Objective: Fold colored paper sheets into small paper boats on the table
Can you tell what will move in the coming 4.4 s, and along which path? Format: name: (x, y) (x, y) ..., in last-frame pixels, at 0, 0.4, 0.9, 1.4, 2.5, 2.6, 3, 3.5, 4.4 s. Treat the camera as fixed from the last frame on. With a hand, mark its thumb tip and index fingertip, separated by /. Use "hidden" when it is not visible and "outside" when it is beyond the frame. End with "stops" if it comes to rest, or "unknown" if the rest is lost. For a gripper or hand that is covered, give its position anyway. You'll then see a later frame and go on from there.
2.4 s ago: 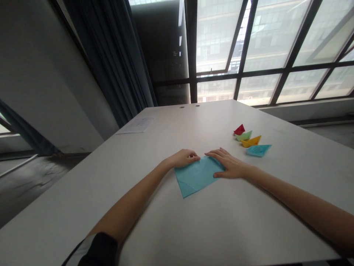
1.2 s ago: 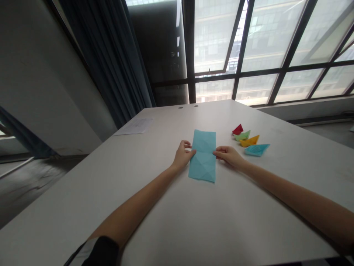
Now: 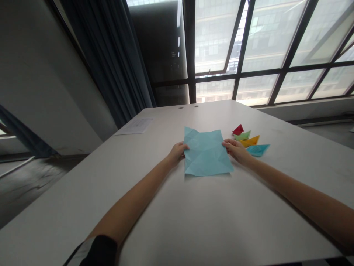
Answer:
light blue origami paper sheet: (206, 153) (203, 150) (205, 152) (201, 160) (201, 161) (201, 161) (203, 161) (206, 164) (199, 156)
left hand: (191, 149)/(191, 146) (189, 149)/(187, 144) (187, 148)/(187, 146) (180, 150)/(184, 150) (191, 170)/(188, 153) unknown
right hand: (222, 143)/(224, 145) (223, 144)/(224, 145) (223, 147)/(222, 145) (223, 150)/(216, 152) (219, 174)/(210, 156) (220, 172)/(211, 156) (218, 160)/(216, 161) (223, 144)/(221, 140) (220, 155)/(218, 148)

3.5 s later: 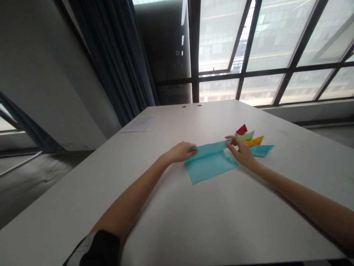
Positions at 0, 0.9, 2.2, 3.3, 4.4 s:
light blue origami paper sheet: (210, 162) (203, 154) (204, 161) (208, 163) (204, 163)
left hand: (198, 153)/(195, 156) (181, 155)/(180, 154) (176, 151)/(181, 153) (208, 163)/(205, 154) (194, 165)/(182, 148)
right hand: (228, 143)/(226, 139) (224, 154)/(222, 147) (231, 152)/(225, 151) (216, 160)/(214, 158) (216, 169)/(212, 152)

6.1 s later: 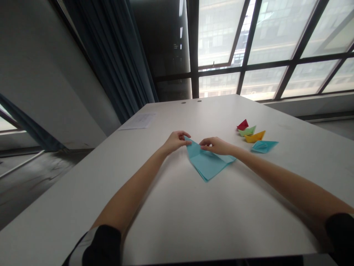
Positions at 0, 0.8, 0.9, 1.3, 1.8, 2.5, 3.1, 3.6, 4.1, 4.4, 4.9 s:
light blue origami paper sheet: (208, 161) (206, 156) (205, 155) (196, 147) (202, 144) (200, 150) (200, 147) (203, 155) stops
left hand: (193, 143)/(191, 138) (192, 147)/(191, 149) (192, 147)/(191, 148) (191, 141)/(189, 142) (184, 141)/(182, 142) (180, 149)/(182, 145) (174, 150)/(179, 148) (174, 147)/(180, 149) (198, 153)/(198, 149) (203, 158)/(199, 147) (197, 159)/(184, 144)
right hand: (201, 148)/(199, 147) (205, 137)/(206, 138) (206, 136)/(207, 133) (199, 158)/(194, 140) (212, 136)/(214, 137) (219, 145)/(219, 143) (224, 146)/(221, 145) (227, 142)/(220, 145) (207, 155)/(204, 150) (205, 164)/(202, 148) (213, 164)/(209, 146)

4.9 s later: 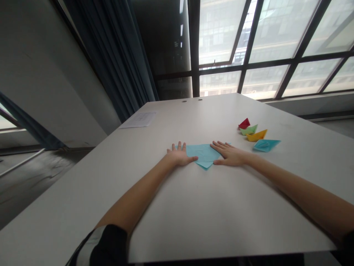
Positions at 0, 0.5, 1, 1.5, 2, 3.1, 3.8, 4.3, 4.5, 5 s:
light blue origami paper sheet: (204, 154) (204, 156) (202, 158) (208, 143) (206, 140) (208, 151) (207, 153) (206, 154) stops
left hand: (198, 158)/(185, 143) (195, 159)/(184, 143) (195, 157)/(186, 145) (183, 129)/(184, 134) (190, 137)/(179, 124) (198, 141)/(197, 138) (199, 143)/(199, 143) (201, 142)/(202, 142) (202, 144)/(202, 143) (203, 141)/(202, 141)
right hand: (214, 163)/(210, 145) (218, 164)/(211, 149) (216, 154)/(213, 154) (227, 133)/(226, 137) (226, 134)/(227, 129) (218, 140)/(216, 137) (217, 143)/(216, 143) (215, 143)/(214, 142) (214, 144)/(212, 143) (209, 145)/(210, 142)

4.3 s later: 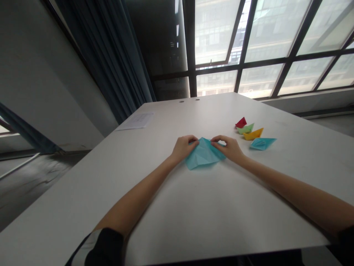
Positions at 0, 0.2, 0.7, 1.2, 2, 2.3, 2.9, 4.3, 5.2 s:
light blue origami paper sheet: (204, 154) (202, 155) (201, 155) (203, 154) (206, 142) (207, 143) (209, 144) (209, 149) (205, 155)
left hand: (198, 142)/(199, 142) (199, 144)/(200, 143) (201, 141)/(200, 141) (205, 143)/(205, 143) (203, 148)/(203, 149) (201, 150)/(202, 153) (202, 147)/(204, 147) (203, 142)/(201, 140) (198, 157)/(200, 153)
right hand: (213, 143)/(211, 142) (211, 144)/(209, 143) (207, 146)/(208, 142) (209, 144)/(209, 142) (221, 129)/(219, 128) (219, 131)/(219, 134) (219, 134)/(220, 129) (209, 139)/(208, 136) (211, 148)/(206, 143)

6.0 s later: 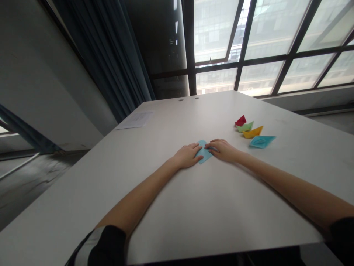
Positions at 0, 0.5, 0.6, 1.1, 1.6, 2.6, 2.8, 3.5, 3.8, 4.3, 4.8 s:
left hand: (203, 157)/(203, 147) (194, 148)/(193, 144) (194, 147)/(193, 144) (189, 149)/(196, 149) (193, 150)/(198, 151) (201, 151)/(199, 152) (200, 151)/(197, 151) (187, 145)/(192, 144) (189, 146)/(193, 149) (194, 152)/(198, 152) (193, 147)/(190, 148)
right hand: (210, 150)/(204, 148) (213, 145)/(210, 142) (214, 145)/(211, 142) (219, 146)/(212, 146) (218, 144)/(211, 137) (207, 156)/(202, 152) (208, 152)/(204, 151) (209, 151)/(207, 149) (209, 151)/(207, 149) (211, 152)/(202, 150) (212, 156)/(203, 156)

